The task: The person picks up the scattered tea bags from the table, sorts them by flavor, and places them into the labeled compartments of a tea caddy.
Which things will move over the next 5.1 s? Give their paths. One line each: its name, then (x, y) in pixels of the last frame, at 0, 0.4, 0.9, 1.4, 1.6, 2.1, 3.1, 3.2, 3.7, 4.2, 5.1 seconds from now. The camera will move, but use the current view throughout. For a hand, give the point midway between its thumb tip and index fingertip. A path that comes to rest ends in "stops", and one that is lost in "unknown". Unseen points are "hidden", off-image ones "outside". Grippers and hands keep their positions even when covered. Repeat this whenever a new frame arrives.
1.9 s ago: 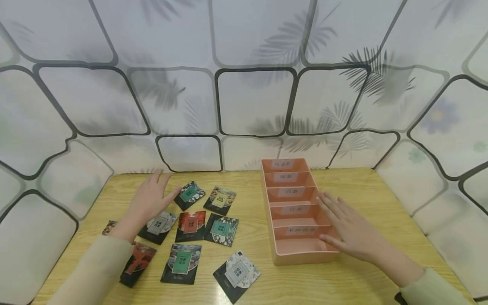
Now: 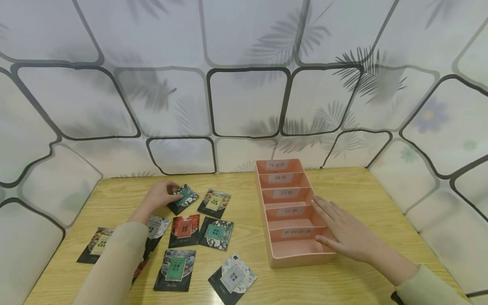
black tea bag with teal label: (182, 198) (182, 198) (180, 196) (180, 191) (183, 188) (203, 186) (265, 204) (271, 208) (288, 222) (292, 230) (290, 233)
left hand: (181, 191) (181, 190) (177, 185) (176, 180) (179, 178) (198, 179) (255, 197) (260, 200) (277, 214) (282, 224) (283, 228)

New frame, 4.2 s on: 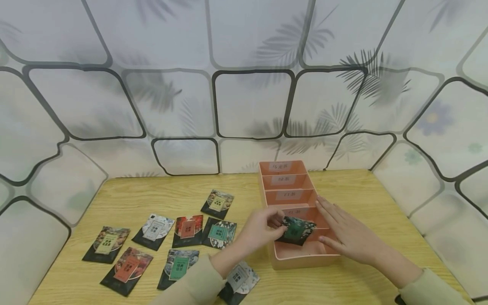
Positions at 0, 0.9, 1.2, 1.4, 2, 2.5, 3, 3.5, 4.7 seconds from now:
left hand: (286, 225) (287, 229) (286, 227) (283, 224) (264, 210) (243, 209) (237, 217) (238, 227) (234, 224)

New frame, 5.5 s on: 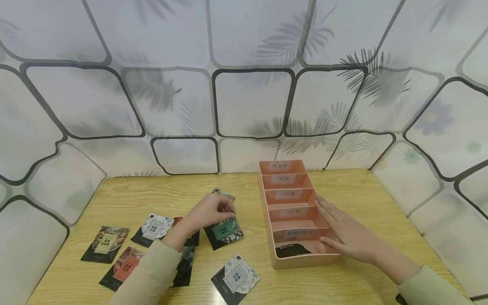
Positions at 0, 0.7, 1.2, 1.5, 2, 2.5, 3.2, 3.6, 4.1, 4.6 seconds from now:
black tea bag with teal label: (224, 230) (236, 214) (252, 206) (264, 207) (283, 217) (294, 231) (292, 233) (291, 235) stops
left hand: (235, 214) (239, 198) (250, 189) (260, 190) (277, 200) (287, 214) (287, 223) (287, 229) (287, 228) (282, 220)

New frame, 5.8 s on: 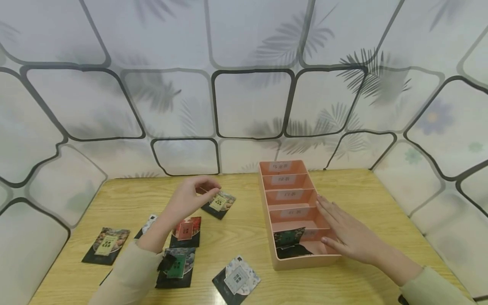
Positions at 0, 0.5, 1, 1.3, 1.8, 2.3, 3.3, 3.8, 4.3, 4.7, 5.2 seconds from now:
red and black tea bag: (186, 231) (186, 231) (186, 231) (186, 231) (186, 231) (186, 231) (186, 229) (187, 229) (191, 223) (195, 220) (202, 210)
left hand: (221, 189) (200, 197) (190, 202) (186, 206) (187, 214) (189, 222) (187, 222) (190, 220) (193, 210) (196, 207) (202, 202)

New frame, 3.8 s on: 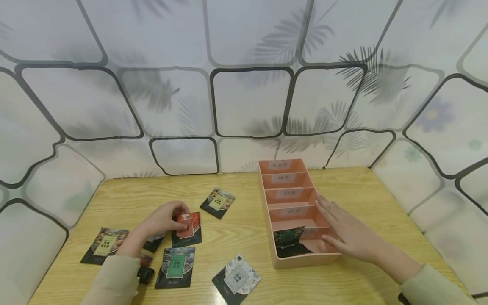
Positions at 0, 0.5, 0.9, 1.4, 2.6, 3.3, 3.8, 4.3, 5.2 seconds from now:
red and black tea bag: (186, 229) (191, 222) (194, 220) (202, 210) (243, 197) (272, 198) (289, 206) (288, 216) (286, 221)
left hand: (189, 219) (192, 210) (195, 207) (202, 201) (244, 189) (274, 189) (292, 198) (291, 209) (288, 213)

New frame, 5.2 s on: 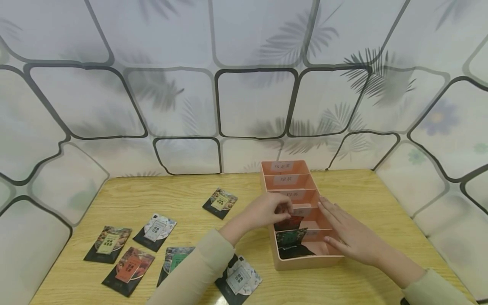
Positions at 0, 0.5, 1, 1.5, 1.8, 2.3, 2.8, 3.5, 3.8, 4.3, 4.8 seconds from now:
left hand: (291, 215) (289, 210) (279, 201) (252, 192) (232, 189) (203, 191) (175, 202) (155, 224) (147, 230) (138, 242) (139, 251)

